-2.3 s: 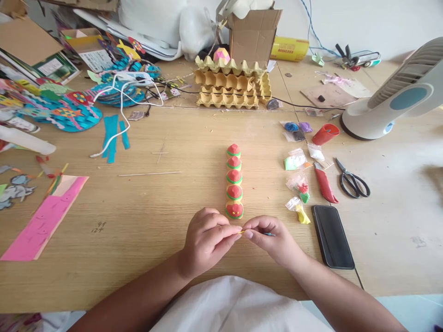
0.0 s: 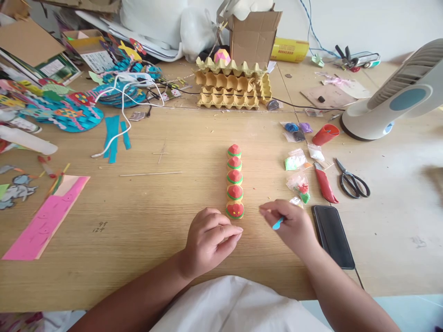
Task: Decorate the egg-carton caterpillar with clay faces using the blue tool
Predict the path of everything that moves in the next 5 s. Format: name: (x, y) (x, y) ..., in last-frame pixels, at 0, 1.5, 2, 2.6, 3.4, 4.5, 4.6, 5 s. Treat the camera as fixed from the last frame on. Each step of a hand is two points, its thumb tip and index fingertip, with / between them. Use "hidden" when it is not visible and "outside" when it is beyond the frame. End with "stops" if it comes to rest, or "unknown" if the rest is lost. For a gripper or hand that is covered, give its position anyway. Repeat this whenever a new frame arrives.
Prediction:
blue sculpting tool: (278, 224) (285, 205) (265, 222) (265, 222) (278, 210) (270, 225) stops
thin yellow clay strip: (261, 210) (264, 206) (245, 230) (245, 232) (250, 221) (243, 229) hidden hidden
right hand: (264, 206)/(261, 208) (267, 201)/(267, 205) (247, 224)/(250, 231) (246, 230)/(245, 228) (259, 211)/(261, 209) (245, 229)/(242, 225) (244, 230)/(243, 227) (244, 226)/(247, 230)

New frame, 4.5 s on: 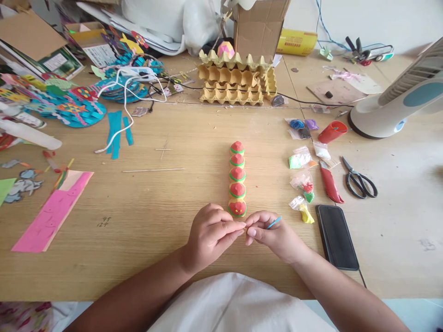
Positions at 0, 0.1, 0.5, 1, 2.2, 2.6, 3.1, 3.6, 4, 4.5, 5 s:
left hand: (242, 223)/(248, 221) (243, 225)/(248, 222) (244, 225)/(249, 221) (243, 225)/(247, 222) (240, 224)/(243, 227) (242, 226)/(245, 227) (245, 228)/(250, 223) (241, 224)/(245, 228) (244, 225)/(248, 225) (235, 215)/(243, 212) (243, 225)/(246, 226)
right hand: (248, 227)/(245, 224) (247, 229)/(246, 226) (247, 225)/(249, 228) (246, 226)/(247, 231) (251, 220)/(248, 224) (248, 231)/(245, 228) (248, 228)/(248, 229) (249, 229)/(248, 227) (248, 230)/(248, 228) (253, 218)/(255, 221) (247, 225)/(248, 228)

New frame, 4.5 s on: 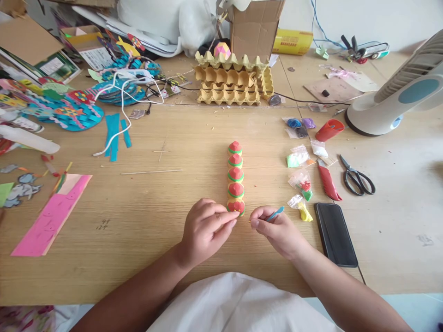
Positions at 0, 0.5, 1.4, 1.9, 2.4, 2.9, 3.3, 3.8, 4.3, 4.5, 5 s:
blue sculpting tool: (273, 216) (267, 221) (267, 220) (268, 219) (272, 213) (273, 214) (273, 215) (267, 220) (266, 222) stops
thin yellow clay strip: (250, 220) (244, 228) (245, 230) (246, 229) (249, 220) (249, 219) (248, 218) (247, 216) stops
left hand: (233, 215)/(241, 212) (242, 224)/(244, 225) (242, 225)/(244, 225) (236, 219)/(241, 217) (233, 211)/(234, 197) (236, 214)/(239, 196) (243, 214)/(238, 193) (241, 214)/(237, 197) (240, 212)/(237, 197) (241, 214)/(236, 194) (241, 214)/(236, 194)
right hand: (252, 217)/(253, 220) (245, 225)/(247, 227) (245, 227)/(248, 230) (248, 224)/(250, 227) (251, 215)/(254, 219) (251, 214)/(252, 218) (250, 213)/(253, 218) (249, 214)/(251, 216) (249, 214)/(252, 218) stops

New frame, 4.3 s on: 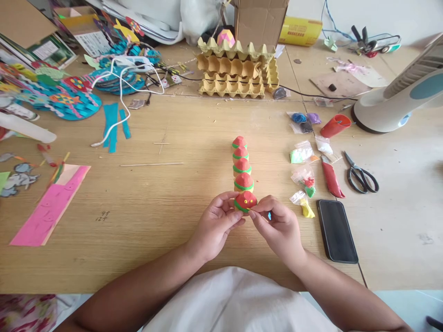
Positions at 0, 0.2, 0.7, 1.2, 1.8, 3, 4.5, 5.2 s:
blue sculpting tool: (269, 217) (268, 218) (267, 219) (270, 214) (267, 223) stops

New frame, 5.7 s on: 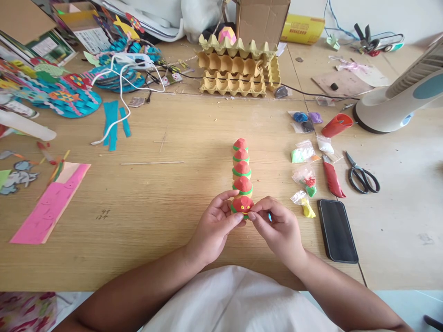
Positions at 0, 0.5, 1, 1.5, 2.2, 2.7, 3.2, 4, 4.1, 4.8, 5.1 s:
blue sculpting tool: (269, 217) (269, 211) (268, 208) (267, 206) (266, 206) (265, 207) (265, 207) (279, 197) (283, 196) (282, 200) (282, 206)
right hand: (251, 209)/(252, 211) (253, 209)/(253, 208) (251, 210)/(255, 208) (250, 209)/(255, 208) (249, 210)/(255, 210) (248, 213)/(254, 210) (250, 210)/(254, 210) (268, 197)/(266, 198) (272, 195)/(272, 196) (274, 192)/(266, 202) (271, 200)/(267, 205)

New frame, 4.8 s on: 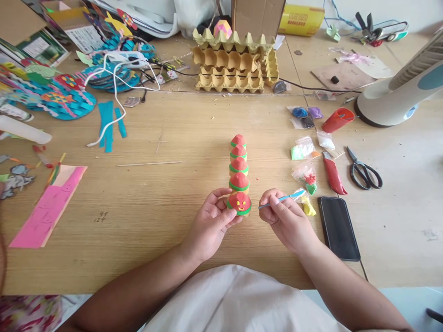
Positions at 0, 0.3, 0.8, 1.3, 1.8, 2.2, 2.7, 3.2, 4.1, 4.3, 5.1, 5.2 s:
blue sculpting tool: (281, 199) (281, 206) (278, 205) (274, 206) (274, 204) (274, 203) (273, 207) (277, 205) (273, 220) stops
right hand: (273, 191)/(265, 202) (269, 200)/(266, 205) (264, 203)/(268, 209) (262, 202)/(265, 207) (262, 201)/(265, 207) (262, 199)/(266, 206) (260, 204)/(264, 208) (261, 205)/(264, 208) (255, 215)/(259, 220) stops

